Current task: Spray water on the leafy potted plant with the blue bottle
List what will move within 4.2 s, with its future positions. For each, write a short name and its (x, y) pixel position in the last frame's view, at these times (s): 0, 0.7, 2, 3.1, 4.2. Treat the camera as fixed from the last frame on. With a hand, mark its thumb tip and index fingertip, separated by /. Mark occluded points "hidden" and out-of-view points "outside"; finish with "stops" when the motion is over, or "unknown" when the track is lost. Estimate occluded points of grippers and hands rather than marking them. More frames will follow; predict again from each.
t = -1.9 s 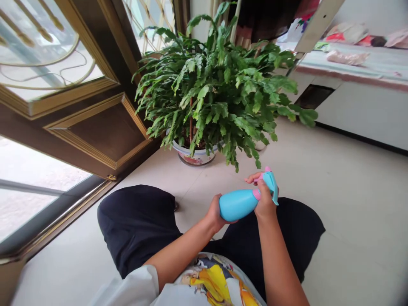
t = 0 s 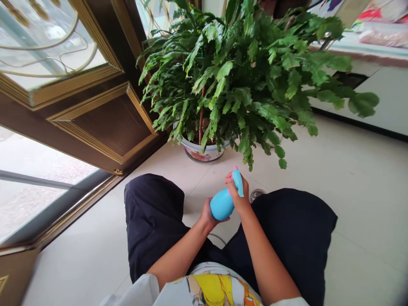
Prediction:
blue spray bottle with pink nozzle: (226, 201) (230, 205) (225, 206) (215, 204) (224, 206)
left hand: (213, 196)/(220, 198) (214, 196)/(220, 198) (210, 199)/(217, 199) (202, 200)/(208, 198) (209, 199)/(216, 199)
right hand: (229, 178)/(227, 181) (239, 186)/(236, 188) (228, 190)/(225, 187) (215, 188)/(213, 188) (227, 190)/(226, 188)

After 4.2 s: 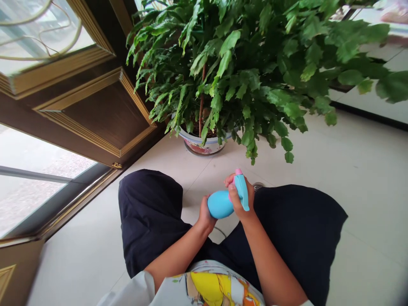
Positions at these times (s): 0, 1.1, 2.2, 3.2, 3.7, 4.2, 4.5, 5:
blue spray bottle with pink nozzle: (225, 201) (233, 204) (239, 205) (241, 205) (241, 204) (245, 204) (241, 205) (241, 204)
left hand: (209, 194)/(216, 193) (219, 194)/(225, 197) (225, 194)/(231, 198) stops
right hand: (228, 185)/(227, 184) (240, 189)/(239, 188) (248, 189)/(248, 188) (250, 188)/(248, 186) (249, 187)/(247, 186) stops

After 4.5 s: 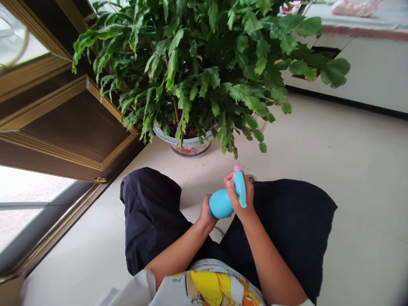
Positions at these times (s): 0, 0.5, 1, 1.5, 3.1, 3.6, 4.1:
blue spray bottle with pink nozzle: (226, 201) (225, 200) (225, 201) (226, 200) (199, 204) (190, 204) (175, 195)
left hand: (212, 193)/(221, 195) (212, 193)/(221, 194) (212, 193)/(222, 194) (212, 192)/(223, 195) (191, 193)/(203, 192) (181, 195)/(191, 194) (172, 186)/(184, 182)
right hand: (227, 180)/(227, 181) (226, 180)/(225, 181) (227, 180)/(226, 181) (228, 180)/(228, 181) (187, 197)/(188, 194) (177, 200)/(174, 199) (153, 184)/(151, 182)

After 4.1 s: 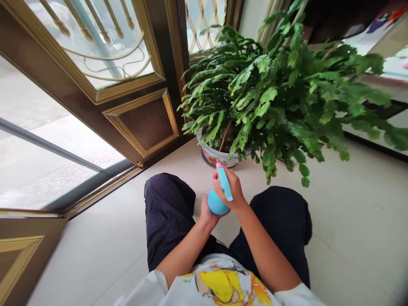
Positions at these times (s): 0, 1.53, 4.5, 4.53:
blue spray bottle with pink nozzle: (219, 196) (241, 186) (281, 213) (281, 213)
left hand: (212, 188)/(220, 189) (224, 177)/(230, 179) (250, 194)/(254, 198) (250, 194)/(254, 198)
right hand: (216, 182)/(215, 180) (255, 165)/(252, 167) (326, 199)/(310, 200) (325, 198)/(309, 199)

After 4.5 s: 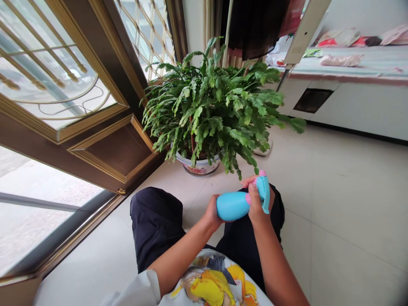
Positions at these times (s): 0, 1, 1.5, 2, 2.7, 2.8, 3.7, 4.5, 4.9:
blue spray bottle with pink nozzle: (239, 204) (213, 206) (209, 208) (211, 209) (216, 213) (214, 213) (215, 219) (218, 217) (223, 218)
left hand: (219, 194)/(225, 197) (204, 202)/(211, 203) (200, 204)/(208, 205) (202, 208)/(212, 211) (207, 209)/(216, 213) unknown
right hand: (252, 183)/(246, 187) (212, 185)/(212, 187) (206, 187)/(207, 189) (208, 187)/(209, 190) (217, 193)/(217, 195) (216, 194)/(217, 196) (210, 198)/(210, 199) (218, 197)/(217, 198) (226, 200)/(225, 201)

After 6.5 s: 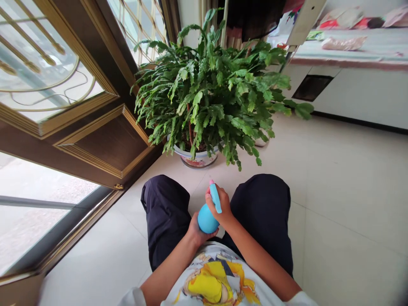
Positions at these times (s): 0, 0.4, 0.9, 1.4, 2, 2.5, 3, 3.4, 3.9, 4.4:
blue spray bottle with pink nozzle: (209, 214) (212, 213) (213, 212) (224, 217) (230, 217) (218, 214) (208, 211) (213, 206) (230, 204) (228, 177)
right hand: (208, 194)/(207, 196) (210, 191)/(210, 192) (214, 200)/(213, 190) (232, 195)/(229, 197) (237, 196)/(234, 199) (219, 198)/(218, 198) (204, 196)/(204, 198) (213, 190)/(211, 191) (238, 183)/(233, 186) (233, 147)/(229, 153)

